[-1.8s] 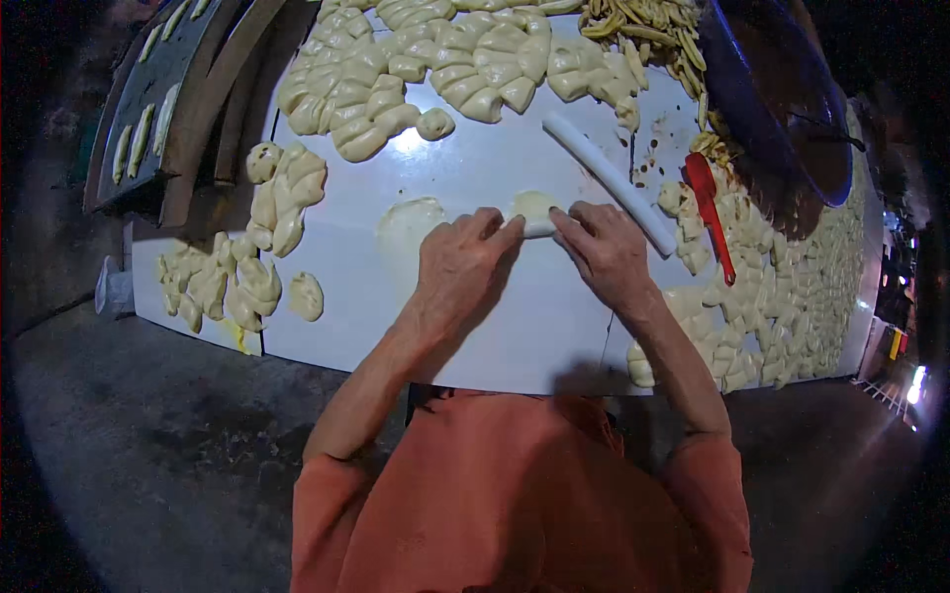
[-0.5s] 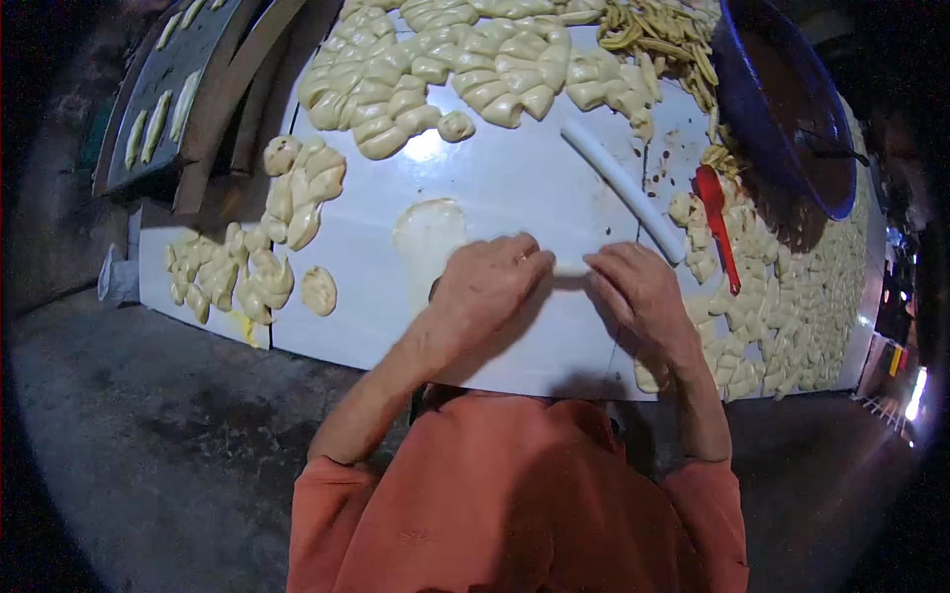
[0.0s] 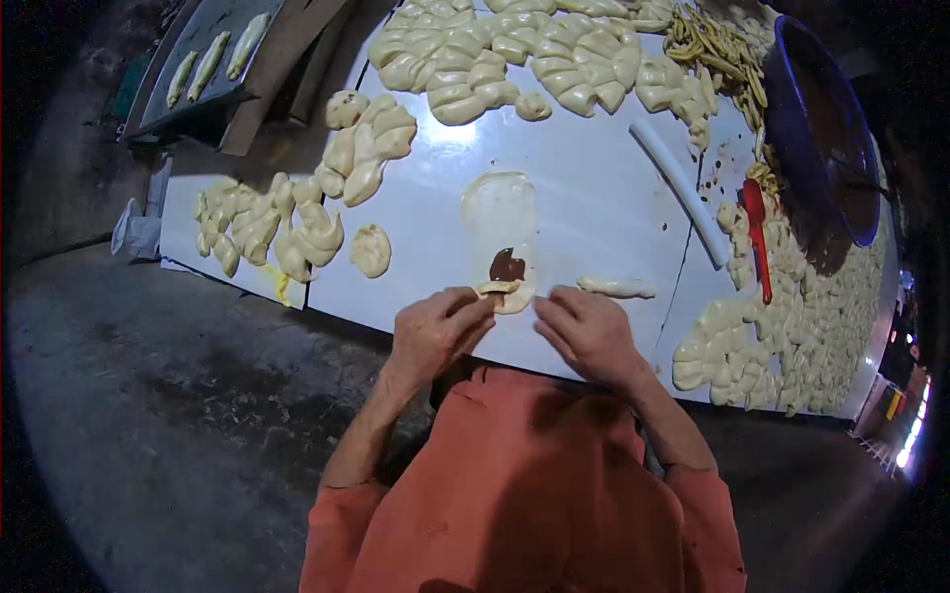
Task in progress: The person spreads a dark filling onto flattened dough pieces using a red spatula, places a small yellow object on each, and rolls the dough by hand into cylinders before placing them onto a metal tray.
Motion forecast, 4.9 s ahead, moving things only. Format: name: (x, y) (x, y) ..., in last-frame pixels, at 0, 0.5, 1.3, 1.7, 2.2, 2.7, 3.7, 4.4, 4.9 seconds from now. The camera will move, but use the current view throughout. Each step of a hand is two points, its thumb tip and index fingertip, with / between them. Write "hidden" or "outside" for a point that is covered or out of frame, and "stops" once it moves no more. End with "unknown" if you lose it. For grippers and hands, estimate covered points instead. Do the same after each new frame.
dough roll with dark filling: (500, 245) (495, 248) (495, 229) (496, 224) (496, 219) (493, 211) (493, 191) (497, 181) (493, 168)
left hand: (494, 321)/(493, 308) (471, 279)/(465, 271) (472, 256)/(471, 244) (489, 261)/(492, 238) (478, 255)/(483, 235) (480, 246)/(487, 224) (475, 217)/(474, 199) (473, 196)/(477, 171) (479, 189)/(475, 164)
right hand: (545, 328)/(543, 303) (539, 290)/(536, 273) (542, 250)/(550, 247) (531, 263)/(532, 241) (540, 242)/(538, 222) (537, 235)/(534, 217) (534, 217)/(536, 198) (536, 202)/(527, 176) (524, 191)/(521, 165)

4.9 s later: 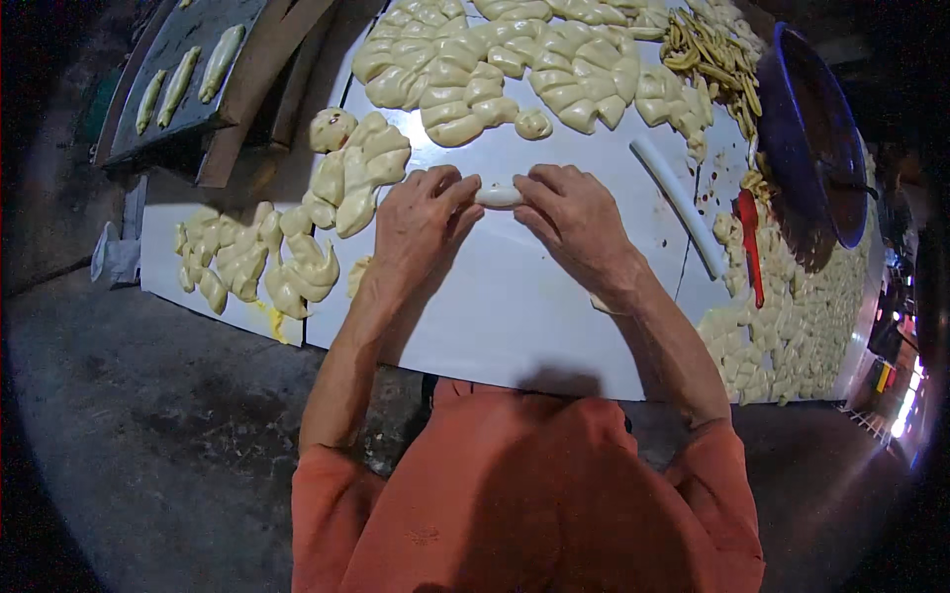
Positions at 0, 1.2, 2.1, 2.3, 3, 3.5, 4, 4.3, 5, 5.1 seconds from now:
filled dough roll: (600, 304) (621, 307) (160, 105) (136, 100) (145, 100) (137, 106) (130, 113) stops
dough roll with dark filling: (499, 194) (621, 294) (163, 98) (137, 96) (144, 96) (135, 104) (126, 112) stops
left hand: (480, 212)/(475, 186) (593, 304)/(594, 291) (138, 147)/(136, 135) (123, 134)/(121, 130) (144, 119)/(136, 113) (188, 299)/(177, 285) (237, 345)/(226, 333) (257, 323)/(247, 311) (351, 194)/(355, 163) (369, 176)/(388, 148)
right hand: (527, 213)/(523, 186) (646, 316)/(647, 295) (180, 67)/(173, 59) (146, 73)/(138, 69) (141, 84)/(135, 85) (318, 328)/(294, 307) (384, 342)/(377, 316) (527, 338)/(561, 285) (394, 171)/(424, 161) (401, 173)/(425, 168)

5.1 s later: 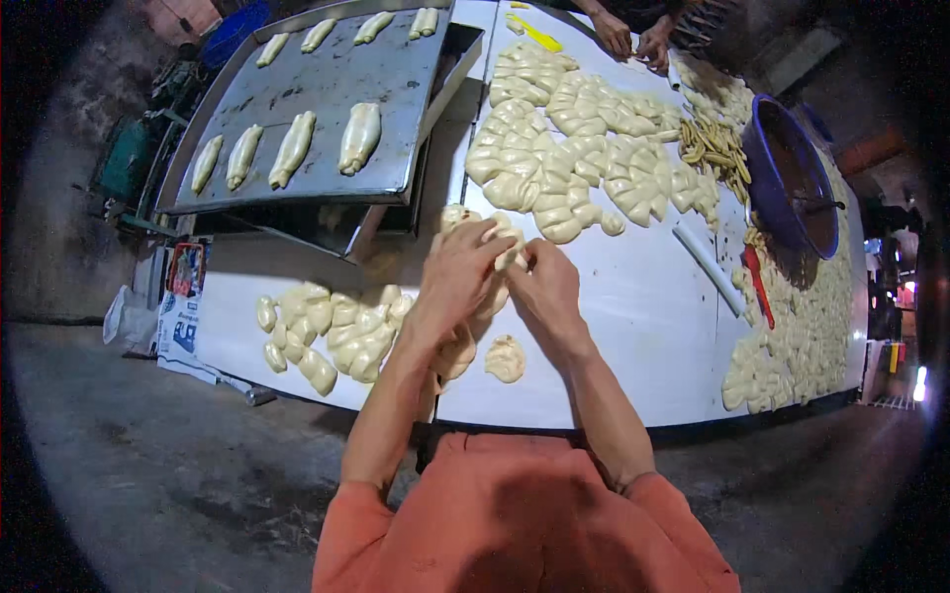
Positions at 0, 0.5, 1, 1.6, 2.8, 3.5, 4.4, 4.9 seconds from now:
white rolling pin: (711, 268) (711, 268) (711, 268) (711, 268) (711, 268) (709, 264) (594, 279) (603, 340)
pale dough piece: (512, 249) (542, 264) (555, 306) (546, 290) (597, 338) (600, 342) (607, 318) (606, 326)
left hand: (496, 267)/(513, 244) (519, 255)/(533, 236) (516, 250)/(524, 245) (518, 286)/(536, 273) (598, 389)/(591, 329) (587, 405)/(587, 355) (585, 234)/(569, 190) (585, 327)/(580, 287)
right hand: (516, 265)/(531, 261) (530, 268)/(537, 255) (563, 309)/(564, 301) (537, 297)/(534, 293) (591, 390)/(602, 328) (712, 285)/(718, 267) (616, 262)/(628, 216) (620, 337)/(620, 300)

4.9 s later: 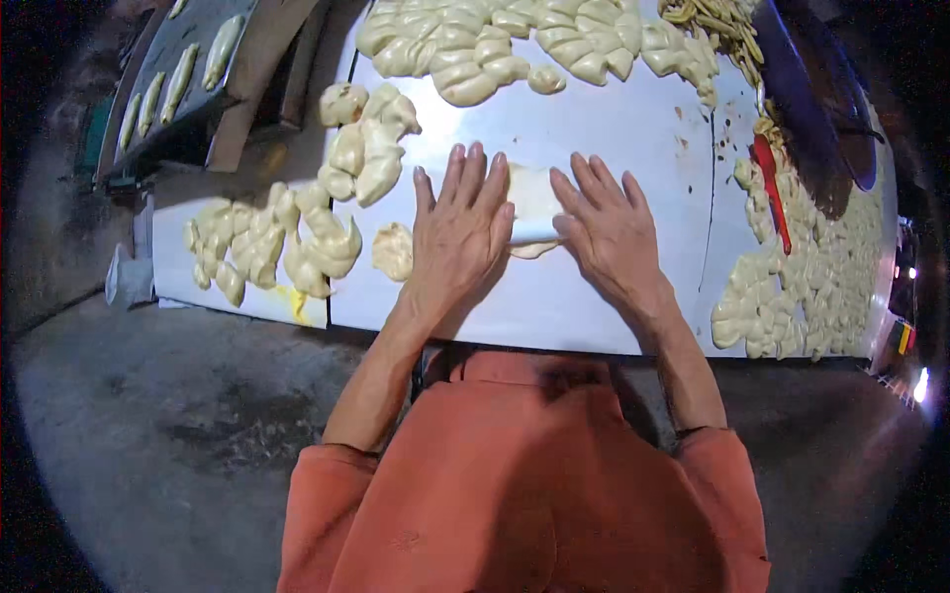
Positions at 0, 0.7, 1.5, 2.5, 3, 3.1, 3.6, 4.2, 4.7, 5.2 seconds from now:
white rolling pin: (534, 230) (533, 193) (649, 166) (654, 157) (667, 149) (658, 141) (640, 232) (625, 167) (651, 205) (641, 276)
pale dough piece: (531, 211) (536, 235) (527, 206) stops
small pale dough piece: (546, 80) (546, 80) (546, 80) (635, 221) (638, 229) (638, 228) (644, 236) (640, 217) (644, 203) (633, 217)
left hand: (507, 212)/(497, 161) (507, 187)/(476, 132) (491, 127)/(485, 92) (628, 290)/(630, 225) (649, 299)/(634, 237) (646, 302)/(629, 241) (622, 229)/(593, 182) (611, 131)/(597, 77) (626, 214)/(602, 177) (629, 289)/(610, 236)
right hand: (559, 227)/(560, 179) (561, 185)/(568, 139) (589, 136)/(604, 113) (619, 292)/(633, 228) (665, 183)/(682, 151) (660, 173)/(673, 146) (657, 219)/(660, 173) (649, 178)/(649, 149) (670, 234)/(670, 198) (656, 290)/(659, 248)

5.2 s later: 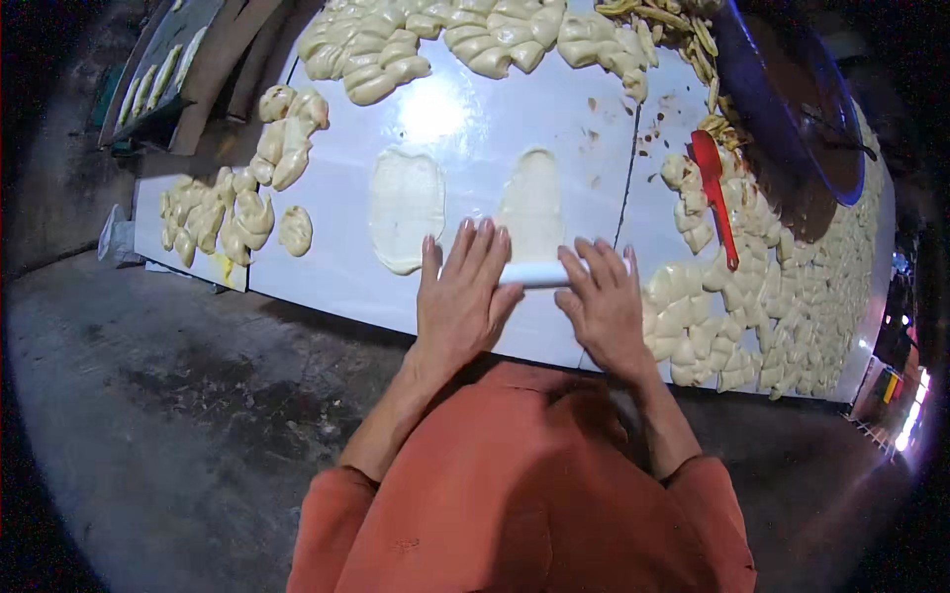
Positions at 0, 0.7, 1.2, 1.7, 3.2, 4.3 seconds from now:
white rolling pin: (534, 274) (531, 158) (575, 119) (584, 126) stops
left hand: (520, 287)/(502, 230) (498, 104)/(474, 65) (518, 217)/(515, 166) (527, 269)/(510, 203) unknown
right hand: (558, 293)/(561, 247) (545, 109)/(565, 68) (603, 168)/(616, 140) (552, 255)/(557, 242) (610, 247)/(608, 258) (623, 462)/(630, 460)

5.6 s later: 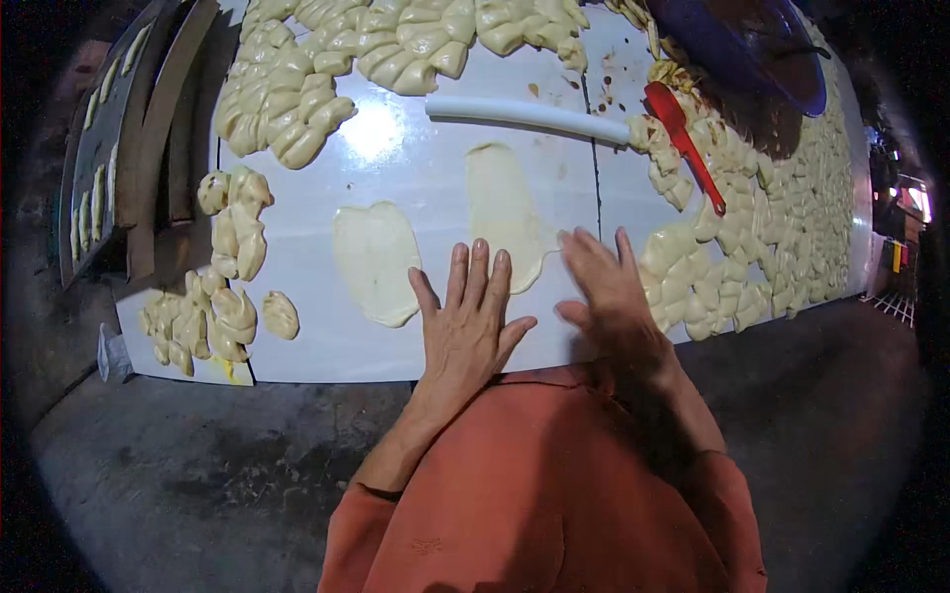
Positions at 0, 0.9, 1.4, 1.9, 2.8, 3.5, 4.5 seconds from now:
left hand: (526, 319)/(496, 252) (514, 303)/(490, 248) (514, 294)/(492, 239) (523, 276)/(502, 217) (539, 258)/(529, 200) (519, 275)/(483, 206) (523, 281)/(523, 266)
right hand: (554, 304)/(566, 233) (555, 253)/(557, 239) (555, 251)/(564, 244) (548, 250)/(544, 224) (641, 246)/(634, 253) (560, 229)/(570, 225) (665, 311)/(661, 314)

